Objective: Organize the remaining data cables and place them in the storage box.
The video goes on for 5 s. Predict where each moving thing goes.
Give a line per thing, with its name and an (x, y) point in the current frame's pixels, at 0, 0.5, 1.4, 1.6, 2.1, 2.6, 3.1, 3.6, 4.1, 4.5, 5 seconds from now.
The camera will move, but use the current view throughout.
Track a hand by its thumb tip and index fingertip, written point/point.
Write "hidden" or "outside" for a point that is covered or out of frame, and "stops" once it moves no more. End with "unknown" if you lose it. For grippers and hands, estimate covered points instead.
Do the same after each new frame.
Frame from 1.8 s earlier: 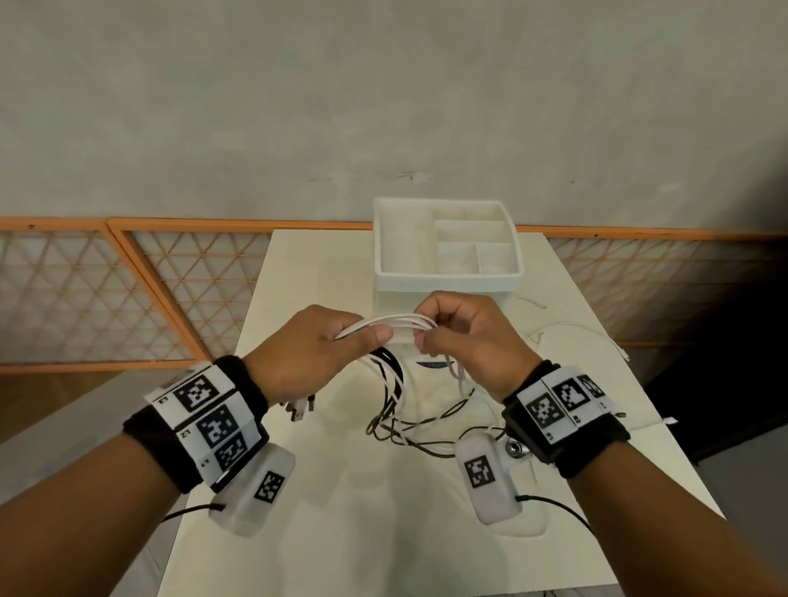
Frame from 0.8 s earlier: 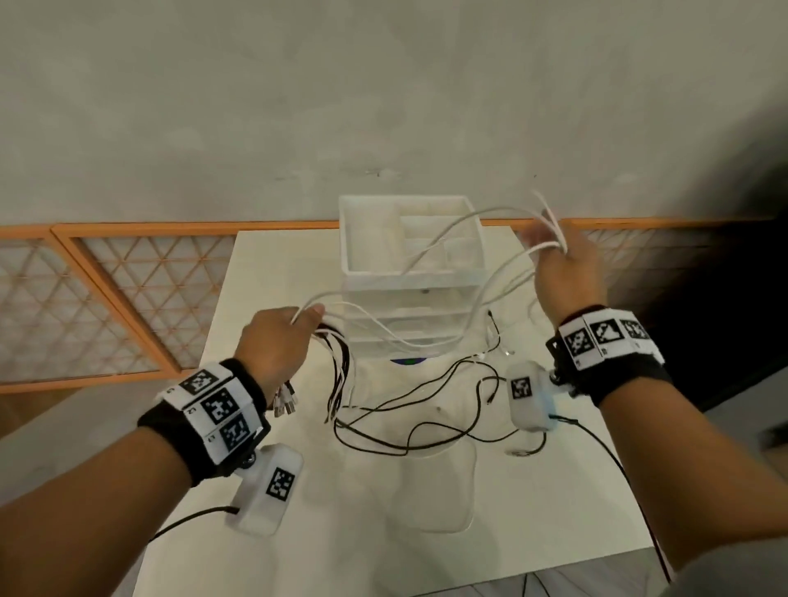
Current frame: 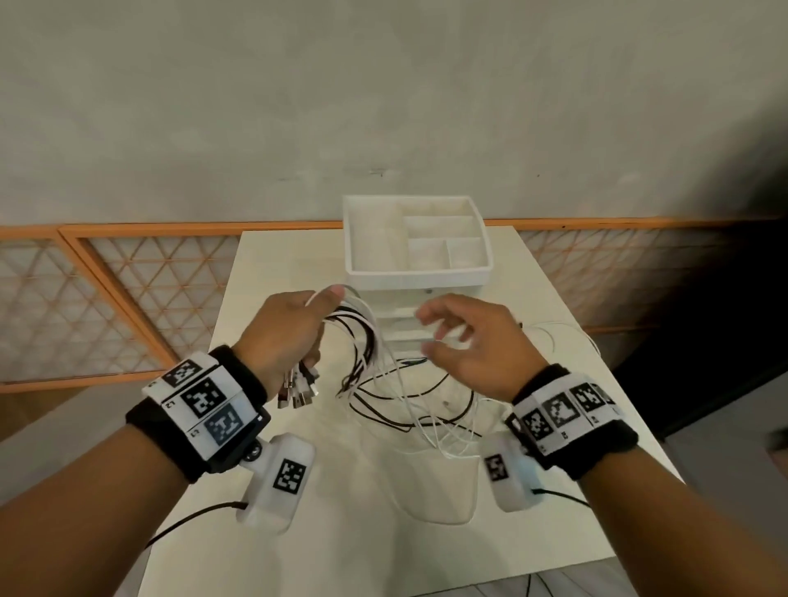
bundle of black and white data cables: (369, 357) (397, 350) (405, 330) (406, 324) (394, 325) (391, 356) (385, 341) (407, 321) (396, 327) (420, 315) (414, 294)
left hand: (340, 284)/(324, 319) (360, 305)/(349, 334) (364, 288)/(364, 328) (360, 264)/(387, 287) (286, 249)/(314, 254) (376, 299)/(356, 324) (316, 330)/(316, 370) (317, 368)/(324, 402) (418, 265)/(434, 313) (430, 284)/(409, 340) (392, 236)/(363, 288)
right hand: (421, 346)/(417, 314) (393, 368)/(403, 392) (369, 351)/(388, 312) (396, 353)/(389, 352) (498, 435)/(525, 382) (369, 378)/(380, 272) (415, 348)/(430, 362) (455, 298)/(451, 302) (420, 311)/(432, 299) (432, 307)/(446, 305) (440, 340)/(448, 350)

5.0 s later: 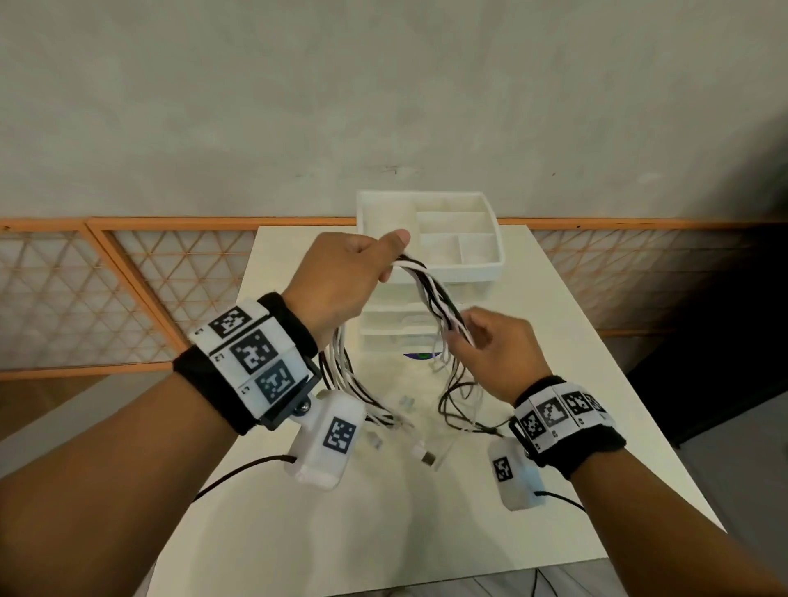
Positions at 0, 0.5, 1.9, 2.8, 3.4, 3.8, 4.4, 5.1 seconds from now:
bundle of black and white data cables: (425, 286) (407, 266) (391, 252) (398, 252) (394, 263) (410, 302) (408, 248) (392, 271)
left hand: (404, 228)/(376, 277) (341, 213)/(328, 262) (335, 154)/(337, 219) (349, 183)/(346, 238) (359, 187)/(348, 253) (412, 227)/(390, 287) (370, 172)/(333, 234) (354, 221)/(339, 277)
right hand: (450, 332)/(458, 342) (544, 289)/(552, 277) (461, 390)/(462, 379) (543, 340)/(532, 343) (501, 396)/(509, 360) (418, 293)/(423, 275) (452, 336)/(468, 363) (590, 219)/(577, 223)

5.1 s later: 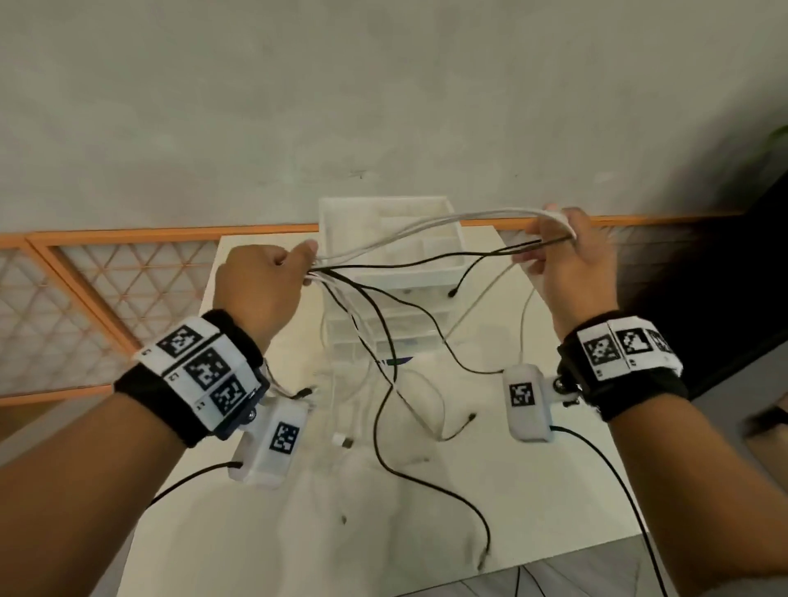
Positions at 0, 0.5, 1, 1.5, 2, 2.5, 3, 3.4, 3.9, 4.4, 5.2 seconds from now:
bundle of black and white data cables: (351, 281) (345, 264) (427, 291) (446, 270) (456, 239) (477, 404) (433, 417) (420, 429) (435, 423) (465, 426) (469, 418)
left hand: (310, 231)/(296, 289) (290, 172)/(278, 240) (394, 265)/(372, 323) (358, 294)/(350, 350) (357, 244)/(357, 285) (385, 360)/(379, 394) (383, 429)/(370, 439) (385, 439)/(375, 433) (341, 384)/(362, 400) (341, 372)/(377, 414) (370, 391)/(365, 405)
right hand: (543, 221)/(531, 226) (526, 363)/(523, 330) (455, 288)/(478, 307) (533, 192)/(543, 215) (542, 182)/(542, 180) (515, 406)/(517, 368) (413, 420)/(423, 425) (402, 440)/(382, 408) (401, 416)/(387, 396) (377, 420)/(364, 397) (364, 431)/(357, 401)

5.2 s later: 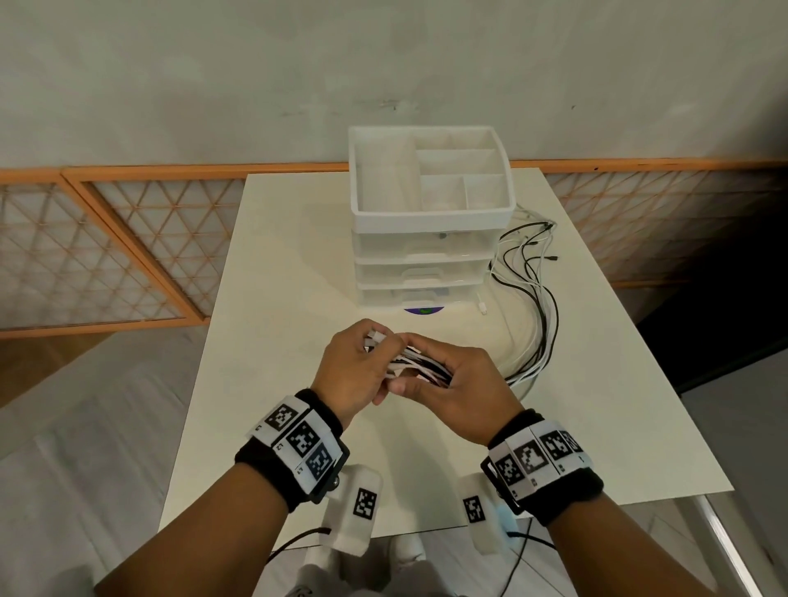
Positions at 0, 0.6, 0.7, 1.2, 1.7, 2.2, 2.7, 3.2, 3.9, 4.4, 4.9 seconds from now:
bundle of black and white data cables: (507, 373) (514, 379) (515, 379) (522, 375) (523, 375) (522, 375) (524, 363) (483, 359) (409, 327) (409, 337) (399, 332)
left hand: (401, 339)/(395, 352) (389, 307)/(422, 362) (403, 311)/(422, 372) (402, 334)/(399, 366) (398, 316)/(406, 341) (438, 320)/(421, 340) (471, 304)/(460, 346) (438, 318)/(410, 363) (460, 297)/(449, 314) (424, 345)/(419, 349) (436, 334)/(423, 343)
right hand: (393, 379)/(387, 348) (406, 372)/(397, 342) (402, 374)/(390, 345) (412, 361)/(397, 346) (405, 368)/(398, 338) (408, 358)/(406, 357) (407, 374)/(403, 365) (449, 365)/(459, 386) (415, 344)/(391, 347) (423, 305)/(402, 292) (416, 295)/(405, 295)

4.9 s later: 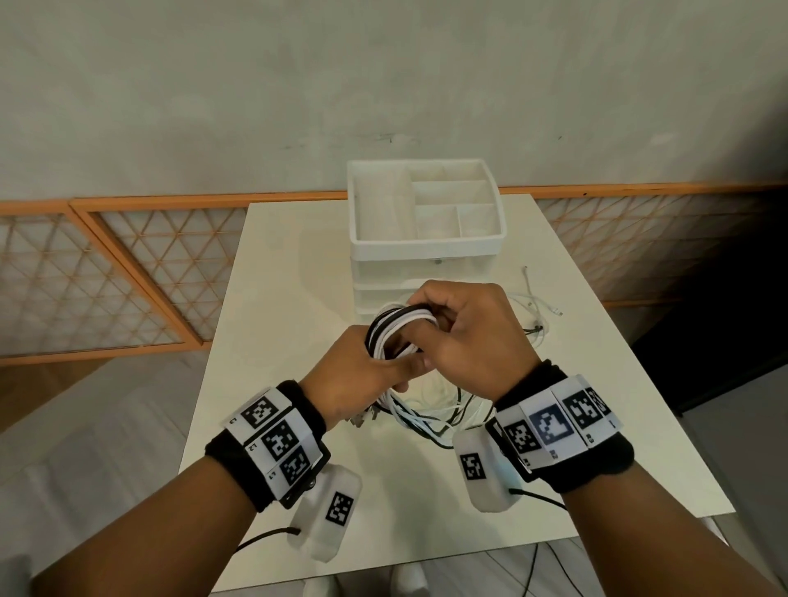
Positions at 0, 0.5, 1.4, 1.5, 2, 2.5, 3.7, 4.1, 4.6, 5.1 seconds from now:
bundle of black and white data cables: (396, 357) (384, 348) (420, 359) (420, 355) (396, 322) (378, 313) (369, 294) (363, 265) (341, 238) (360, 253)
left hand: (432, 359)/(419, 368) (414, 322)/(405, 346) (442, 394)/(428, 390) (420, 382)/(424, 396) (436, 307)/(401, 345) (405, 293)/(405, 313) (398, 272)/(404, 292) (394, 228)/(405, 248) (367, 196)/(377, 206) (386, 216)/(400, 238)
right hand: (412, 322)/(401, 322) (402, 325)/(404, 257) (448, 356)/(460, 363) (441, 353)/(456, 362) (457, 317)/(444, 330) (390, 357)/(384, 327) (418, 366)/(425, 358) (434, 381)/(438, 348) (451, 404)/(446, 424) (529, 299)/(514, 345)

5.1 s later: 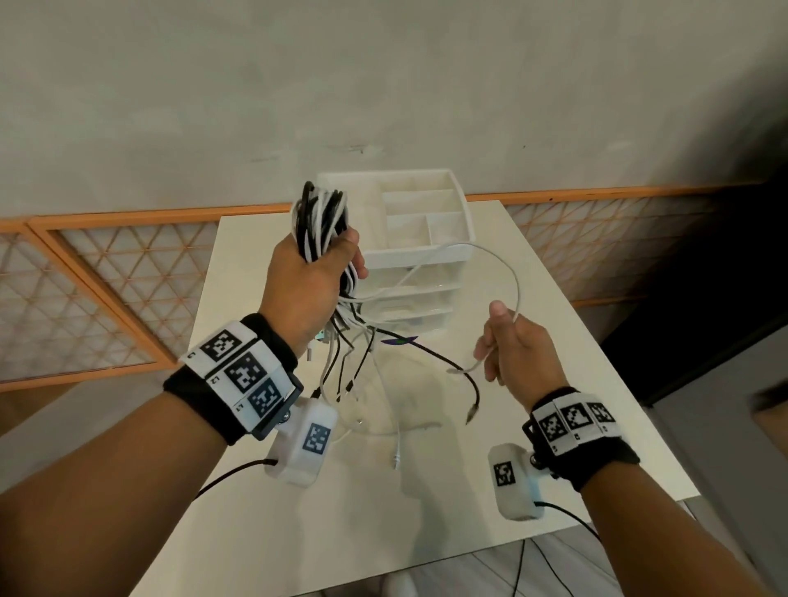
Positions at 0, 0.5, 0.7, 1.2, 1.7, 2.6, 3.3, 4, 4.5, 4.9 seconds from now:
bundle of black and white data cables: (330, 265) (341, 248) (348, 255) (348, 259) (356, 302) (411, 340) (370, 302) (353, 293) (343, 282) (416, 339)
left hand: (353, 228)/(367, 249) (365, 207)/(374, 225) (371, 210)/(384, 230) (378, 220)/(389, 251) (389, 270)/(390, 290) (449, 362)/(411, 356) (390, 298)/(390, 304) (404, 262)/(393, 278) (367, 272)/(378, 279) (427, 366)/(425, 351)
right hand: (496, 303)/(485, 348) (439, 375)/(453, 310) (406, 337)/(420, 349) (364, 377)/(411, 251) (403, 378)/(399, 384) (454, 331)/(445, 322) (437, 286)/(425, 285) (371, 322)/(354, 292) (398, 361)/(389, 367) (419, 368)/(435, 371)

